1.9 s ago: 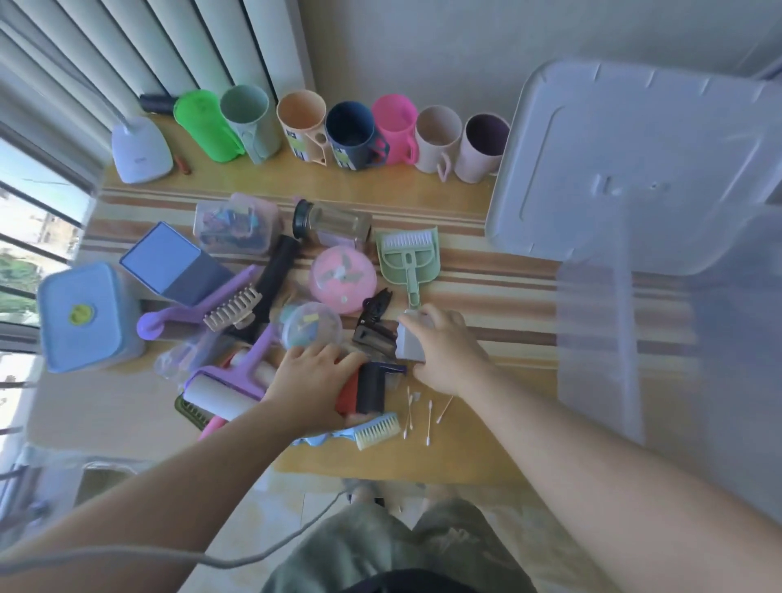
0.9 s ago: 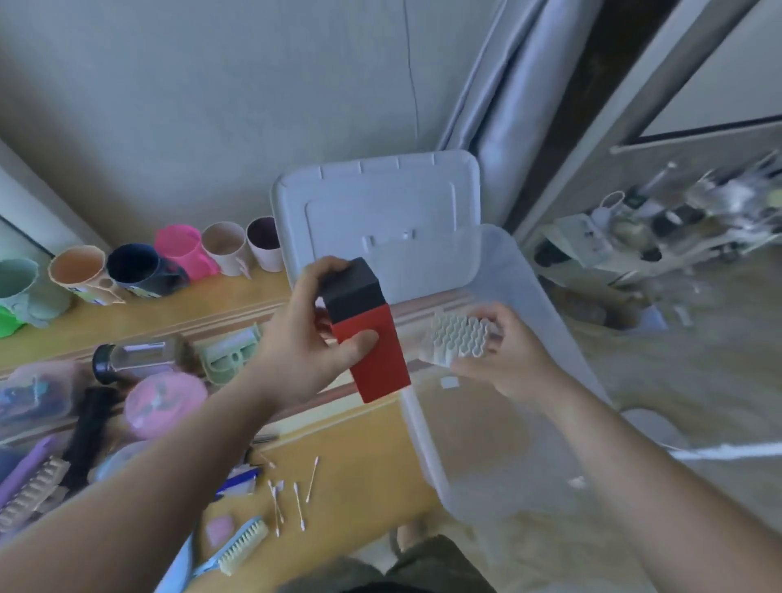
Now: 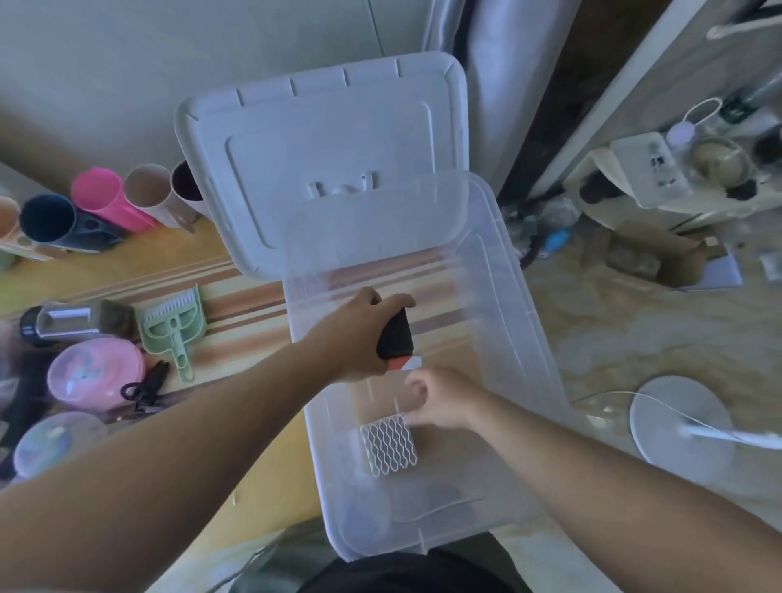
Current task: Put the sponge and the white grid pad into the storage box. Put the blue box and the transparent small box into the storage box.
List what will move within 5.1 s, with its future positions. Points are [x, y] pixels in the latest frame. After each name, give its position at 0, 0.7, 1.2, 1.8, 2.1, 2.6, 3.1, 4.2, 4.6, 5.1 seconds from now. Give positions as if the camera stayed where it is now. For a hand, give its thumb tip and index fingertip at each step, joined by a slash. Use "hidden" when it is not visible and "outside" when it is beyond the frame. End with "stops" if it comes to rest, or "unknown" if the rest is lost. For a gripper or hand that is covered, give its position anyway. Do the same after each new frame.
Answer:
red and black box: [395, 340] [368, 298] [348, 268] [344, 274] stops
tall blue box: outside outside outside outside outside outside outside outside [0, 353] [67, 363]
small transparent box of colorful clips: outside outside outside outside outside outside outside outside outside [7, 356]
clear round container: [57, 445] [57, 445] [57, 445] [57, 445] [66, 444] [65, 442] [42, 452] [58, 448] stops
left hand: [396, 360]/[413, 298] [347, 407]/[376, 365] [345, 430]/[355, 401] [98, 439]/[96, 398] [63, 452]/[19, 411] [50, 464]/[25, 415] outside outside outside outside
right hand: [399, 419]/[405, 377] [363, 323]/[361, 268] [360, 286]/[335, 237] [296, 290]/[279, 245] [96, 394]/[86, 355] [44, 380]/[109, 334] [110, 421]/[106, 389] outside [13, 414]/outside [82, 421]/[49, 358]

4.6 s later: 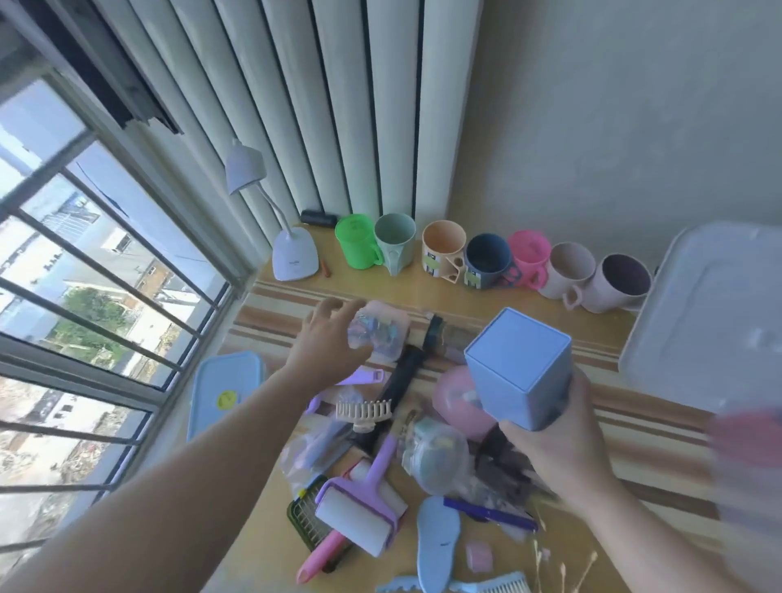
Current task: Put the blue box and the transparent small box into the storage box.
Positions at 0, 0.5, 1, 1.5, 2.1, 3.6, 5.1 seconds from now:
tall blue box: [519, 368] [595, 414] outside outside outside outside outside
small transparent box of colorful clips: [374, 331] [391, 340] [745, 409] outside outside outside hidden
left hand: [368, 347]/[363, 301] [376, 360]/[399, 323] outside outside outside outside outside
right hand: [498, 425]/[541, 372] [567, 471]/[635, 414] outside outside outside outside outside

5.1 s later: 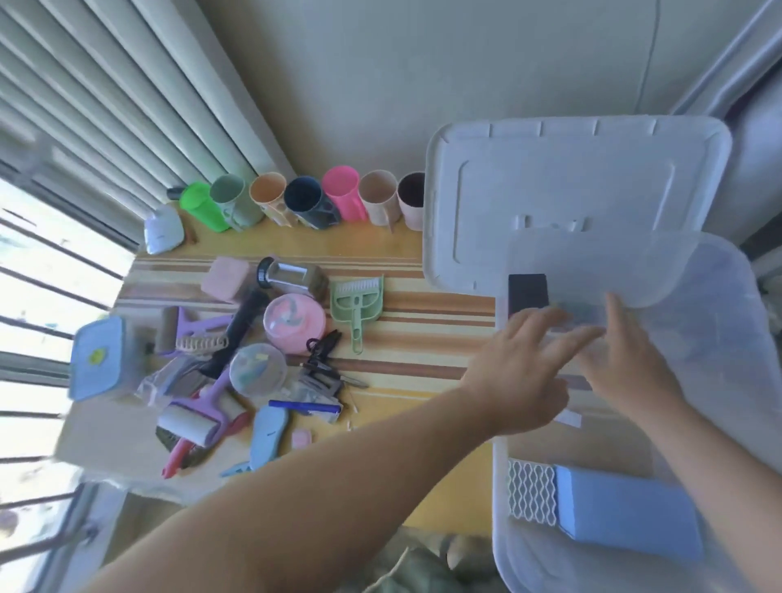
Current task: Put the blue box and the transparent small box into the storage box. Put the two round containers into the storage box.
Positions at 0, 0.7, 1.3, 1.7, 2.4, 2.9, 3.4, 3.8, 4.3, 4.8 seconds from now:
clear round container: [258, 370] [234, 365] [205, 344] [266, 370] [299, 350] [609, 364] [532, 372] [545, 362] [570, 345] [570, 345]
pink round container: [295, 323] [295, 323] [295, 323] [292, 324] [280, 298] [495, 312] [552, 301] [611, 328] [636, 392] [605, 374]
left hand: [551, 385]/[587, 333] [229, 381]/[232, 342] [205, 353]/[224, 334] [280, 311]/[285, 301] [256, 283]/[275, 280] [473, 273]/[482, 293] [563, 267]/[532, 291] [630, 324]/[595, 297] [582, 404]/[633, 353] [528, 384]/[491, 295]
right hand: [574, 346]/[608, 295] [251, 403]/[254, 357] [201, 384]/[243, 309] [267, 414]/[308, 340] [303, 404]/[350, 323] [573, 402]/[631, 341] [509, 387]/[537, 337] [692, 327]/[612, 346] [672, 363]/[636, 371] [617, 367]/[626, 370]

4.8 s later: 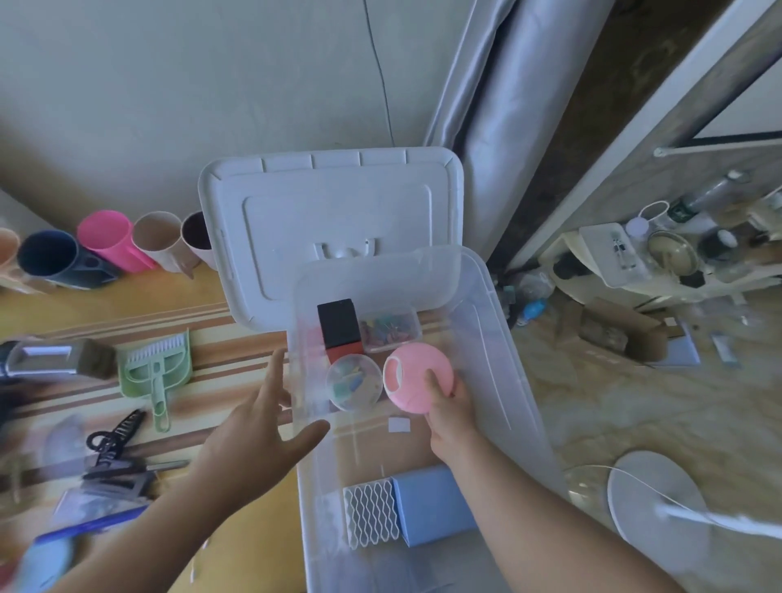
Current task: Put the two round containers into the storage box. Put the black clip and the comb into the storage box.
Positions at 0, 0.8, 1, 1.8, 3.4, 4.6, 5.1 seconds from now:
black hair clip with ring handles: [116, 437] [116, 437] [116, 437] [108, 431] [427, 323] [430, 332] [430, 332]
cream claw hair clip: outside outside outside outside hidden [415, 373] [406, 402]
tan openwork hair clip: outside outside outside outside [161, 421] [445, 425] hidden
left hand: [327, 425]/[278, 342] [57, 499]/[74, 473] outside outside [271, 443]/[269, 401] [399, 390]/[434, 355] [397, 416]/[416, 378]
right hand: [423, 370]/[433, 369] [297, 390]/[282, 374] [93, 460]/[82, 433] [100, 452]/[101, 435] [442, 338]/[439, 327] [452, 436]/[456, 423] [446, 415]/[455, 385]

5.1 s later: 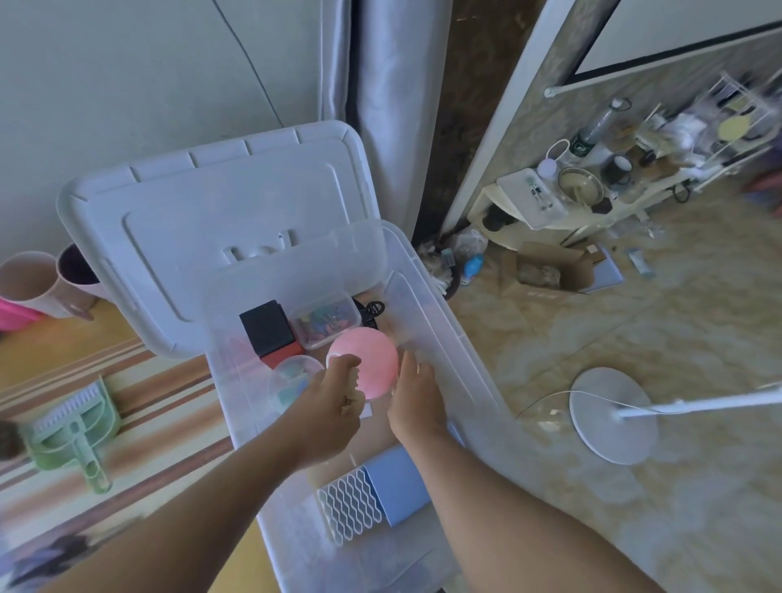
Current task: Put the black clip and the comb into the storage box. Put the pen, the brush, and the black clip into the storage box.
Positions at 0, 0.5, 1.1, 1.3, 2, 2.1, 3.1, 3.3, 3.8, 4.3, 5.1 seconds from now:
cream claw hair clip: [354, 389] [359, 393] [390, 428] [388, 461] [334, 544] [345, 546] [359, 536] stops
black pen: [80, 549] [80, 549] [80, 549] [80, 549] [80, 549] [80, 549] [80, 549] [80, 549] [84, 539] [88, 528] [25, 590]
left hand: [348, 405]/[360, 363] [353, 414]/[357, 375] [394, 429]/[388, 408] [381, 450]/[388, 426] [301, 441]/[332, 416] [305, 442]/[333, 415] [69, 585]/[75, 527] outside outside outside outside
right hand: [402, 389]/[404, 358] [400, 373]/[389, 344] [411, 449]/[390, 413] [402, 452]/[391, 440] [358, 549]/[345, 533] [367, 526]/[351, 533] [189, 473]/[169, 453] [69, 567]/[54, 541] outside/[29, 539] [70, 542]/[75, 545] outside

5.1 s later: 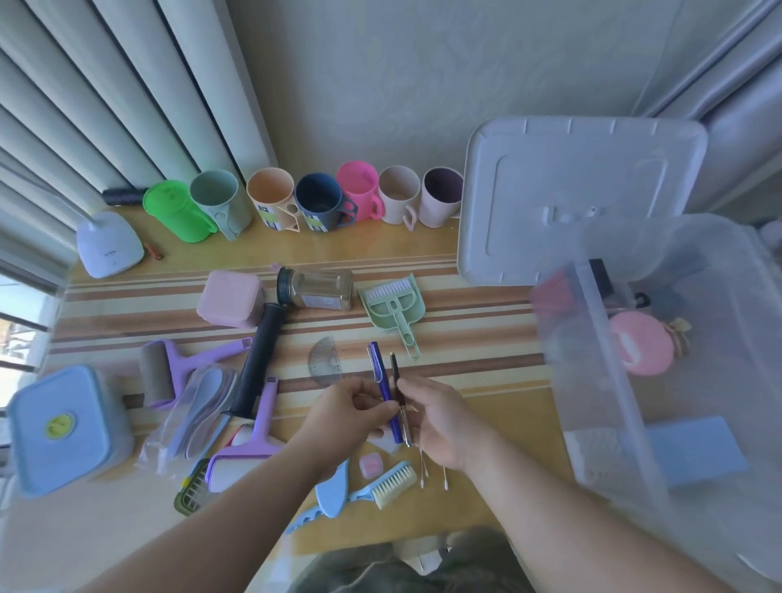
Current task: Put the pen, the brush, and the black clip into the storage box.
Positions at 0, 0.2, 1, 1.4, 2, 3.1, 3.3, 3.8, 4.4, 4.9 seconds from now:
blue pen: [385, 391] [391, 402] [383, 497] [403, 474] outside [737, 370] [749, 343] [657, 305] [654, 293] hidden
black pen: [400, 397] [398, 408] [405, 444] [409, 462] outside [764, 370] [777, 342] [673, 302] hidden hidden
light blue scrub brush: [379, 488] [379, 488] [370, 485] [379, 468] outside [707, 360] [705, 348] [639, 314] [623, 313] [631, 273]
black claw hair clip: hidden hidden [377, 399] [358, 373] [646, 294] [629, 447] stops
left hand: [395, 408]/[389, 404] [400, 425]/[386, 413] [376, 392]/[376, 380] [356, 388]/[369, 346] [666, 305]/[671, 276] [701, 329]/[691, 296] [706, 323]/[676, 338] [658, 339]/[658, 334] [642, 348]/[644, 330] [705, 361]/[684, 326]
right hand: [396, 383]/[378, 388] [382, 404]/[376, 393] [405, 499]/[392, 467] [429, 471]/[421, 448] outside [762, 380]/[777, 372] [770, 354]/outside [682, 322]/[669, 298] [673, 302]/[665, 287] [679, 291]/[666, 283]

